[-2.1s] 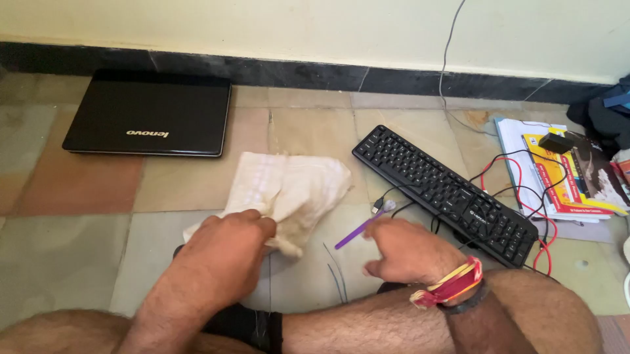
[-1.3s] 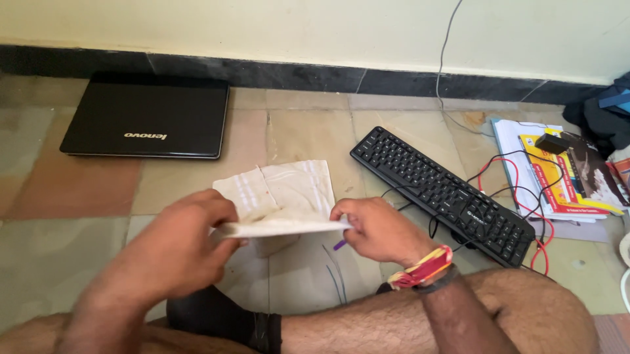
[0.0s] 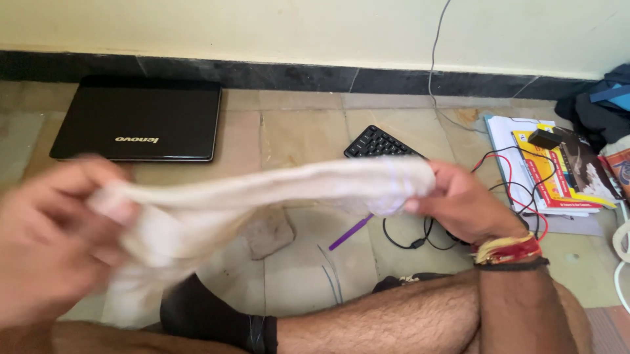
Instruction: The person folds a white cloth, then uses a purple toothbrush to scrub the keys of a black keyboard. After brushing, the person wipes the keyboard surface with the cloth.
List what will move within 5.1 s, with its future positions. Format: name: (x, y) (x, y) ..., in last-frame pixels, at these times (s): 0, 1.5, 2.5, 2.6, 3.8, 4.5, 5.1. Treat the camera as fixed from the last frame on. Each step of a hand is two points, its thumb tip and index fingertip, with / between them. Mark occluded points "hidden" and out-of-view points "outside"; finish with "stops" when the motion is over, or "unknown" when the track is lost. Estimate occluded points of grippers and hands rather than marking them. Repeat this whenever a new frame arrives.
white cloth with pale stripes: (258, 195) (327, 190) (303, 194) (306, 188) (305, 176) (295, 157) (295, 215)
left hand: (132, 199)/(133, 204) (199, 190)/(198, 180) (183, 184)/(158, 152) (177, 181)/(149, 149) (199, 220)/(205, 213) (187, 184)/(189, 167) (211, 265)/(212, 251)
right hand: (408, 205)/(392, 176) (440, 148)/(444, 135) (429, 164)/(436, 140) (441, 152)/(444, 133) (420, 183)/(406, 178) (423, 160)/(412, 152) (396, 222)/(387, 223)

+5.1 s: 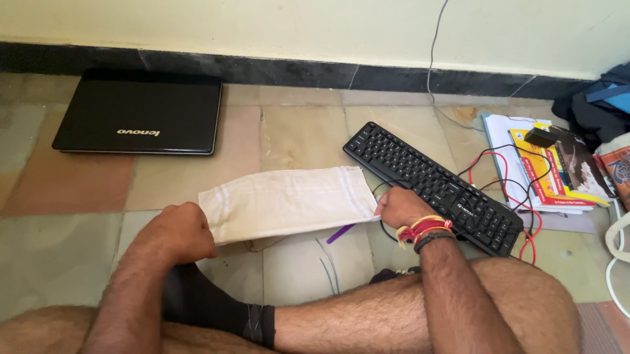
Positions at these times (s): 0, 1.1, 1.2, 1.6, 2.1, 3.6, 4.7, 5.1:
white cloth with pale stripes: (288, 203) (277, 192) (277, 192) (277, 192) (277, 192) (281, 173) (283, 168) (293, 193)
left hand: (204, 251)/(205, 238) (210, 178)/(200, 167) (211, 184)/(200, 173) (207, 181)/(196, 170) (197, 152)/(183, 140) (185, 212)/(199, 194) (187, 157)/(171, 147) (195, 178)/(172, 168)
right hand: (388, 212)/(379, 213) (349, 186)/(351, 173) (349, 186)/(350, 173) (347, 184)/(349, 171) (356, 184)/(357, 169) (373, 186)/(372, 182) (385, 146)/(385, 145) (374, 159)/(378, 160)

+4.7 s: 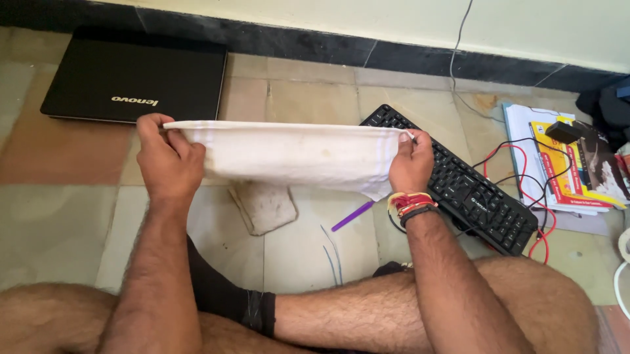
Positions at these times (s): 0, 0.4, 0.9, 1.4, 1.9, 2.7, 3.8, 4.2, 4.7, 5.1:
white cloth with pale stripes: (293, 153) (302, 181) (286, 151) (290, 173) (295, 153) (308, 191) (272, 194) (266, 195) (275, 194) (287, 184)
left hand: (185, 134)/(167, 121) (194, 157)/(168, 144) (192, 174)/(199, 151) (206, 212)/(201, 188) (189, 121)/(197, 131) (253, 148)/(244, 156) (217, 163)/(212, 170) (221, 163)/(214, 170) (222, 164)/(214, 170) (227, 162)/(220, 169)
right hand: (405, 134)/(404, 133) (390, 147)/(394, 148) (383, 165)/(375, 157) (381, 169)/(376, 164) (420, 136)/(415, 129) (373, 154)/(370, 150) (340, 170)/(332, 160) (300, 206)/(300, 176) (330, 179)/(343, 172) (342, 174)/(344, 179)

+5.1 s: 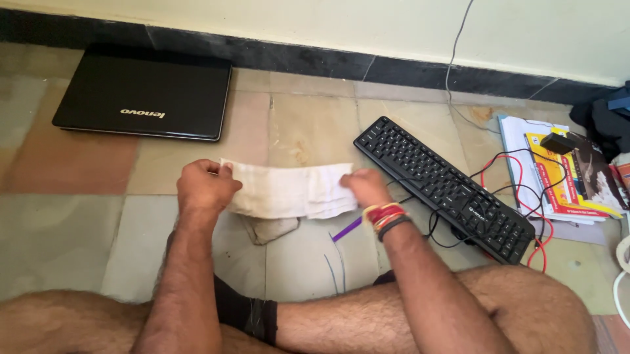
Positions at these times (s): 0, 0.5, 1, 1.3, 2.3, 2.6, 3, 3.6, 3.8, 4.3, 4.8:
white cloth with pale stripes: (290, 192) (321, 191) (314, 198) (298, 185) (301, 192) (310, 179) (307, 182) (312, 183) (310, 181) (305, 202) (317, 187)
left hand: (233, 171)/(226, 178) (273, 183)/(265, 185) (280, 203)/(270, 195) (279, 204)/(265, 192) (289, 192)/(285, 188) (292, 175)/(295, 167) (287, 180)/(294, 166) (298, 183)/(310, 163) (298, 183)/(305, 169) (297, 175)/(298, 173) (312, 180)/(310, 179)
right hand: (343, 182)/(345, 187) (380, 169)/(389, 158) (339, 172)/(345, 156) (299, 207)/(293, 189) (314, 209)/(305, 204) (348, 187)/(340, 163) (331, 205)/(328, 183) (309, 191)/(314, 164) (318, 183)/(318, 174) (320, 207)/(320, 195) (311, 192)/(316, 165)

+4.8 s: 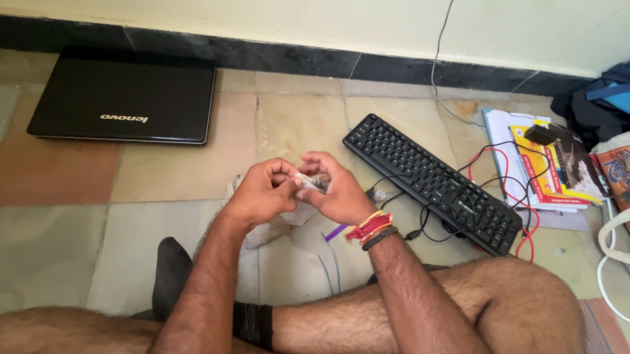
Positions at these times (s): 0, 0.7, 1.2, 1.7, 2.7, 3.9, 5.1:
white cloth with pale stripes: (305, 189) (306, 195) (314, 195) (318, 194) (278, 190) (279, 188) (282, 214)
dirty grey rag: (266, 232) (266, 232) (257, 194) (184, 185) (189, 195) stops
black wired keyboard: (432, 186) (432, 186) (432, 186) (432, 186) (439, 168) (417, 157) (251, 165)
left hand: (299, 182)/(298, 180) (273, 179)/(257, 166) (291, 214)/(268, 187) (225, 201)/(191, 177) (272, 206)/(248, 179) (283, 190)/(257, 174) (132, 179)/(177, 197)
right hand: (299, 194)/(303, 167) (328, 179)/(337, 171) (297, 223)/(295, 188) (296, 217)/(299, 186) (429, 164)/(433, 138) (418, 197)/(426, 134) (444, 143)/(447, 139)

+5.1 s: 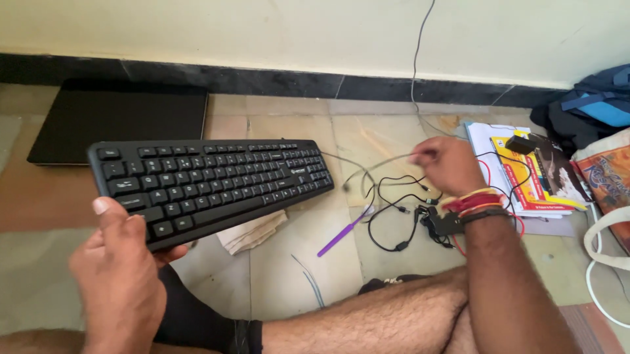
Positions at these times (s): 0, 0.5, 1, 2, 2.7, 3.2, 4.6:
black wired keyboard: (224, 185) (218, 186) (212, 190) (261, 221) (257, 225) (252, 231) (261, 225)
purple toothbrush: (345, 232) (345, 232) (336, 245) (349, 200) (317, 196) (295, 203) (300, 196)
left hand: (106, 198)/(151, 216) (68, 206)/(118, 203) (74, 211)/(126, 216) (158, 226)/(190, 236) (153, 215)/(172, 222) (151, 212)/(166, 222) (175, 212)/(174, 204)
right hand: (413, 159)/(415, 155) (397, 163)/(398, 160) (340, 232)/(359, 229) (349, 202)/(346, 207) (338, 206)/(332, 202) (314, 209)/(311, 208) (314, 194)/(312, 189)

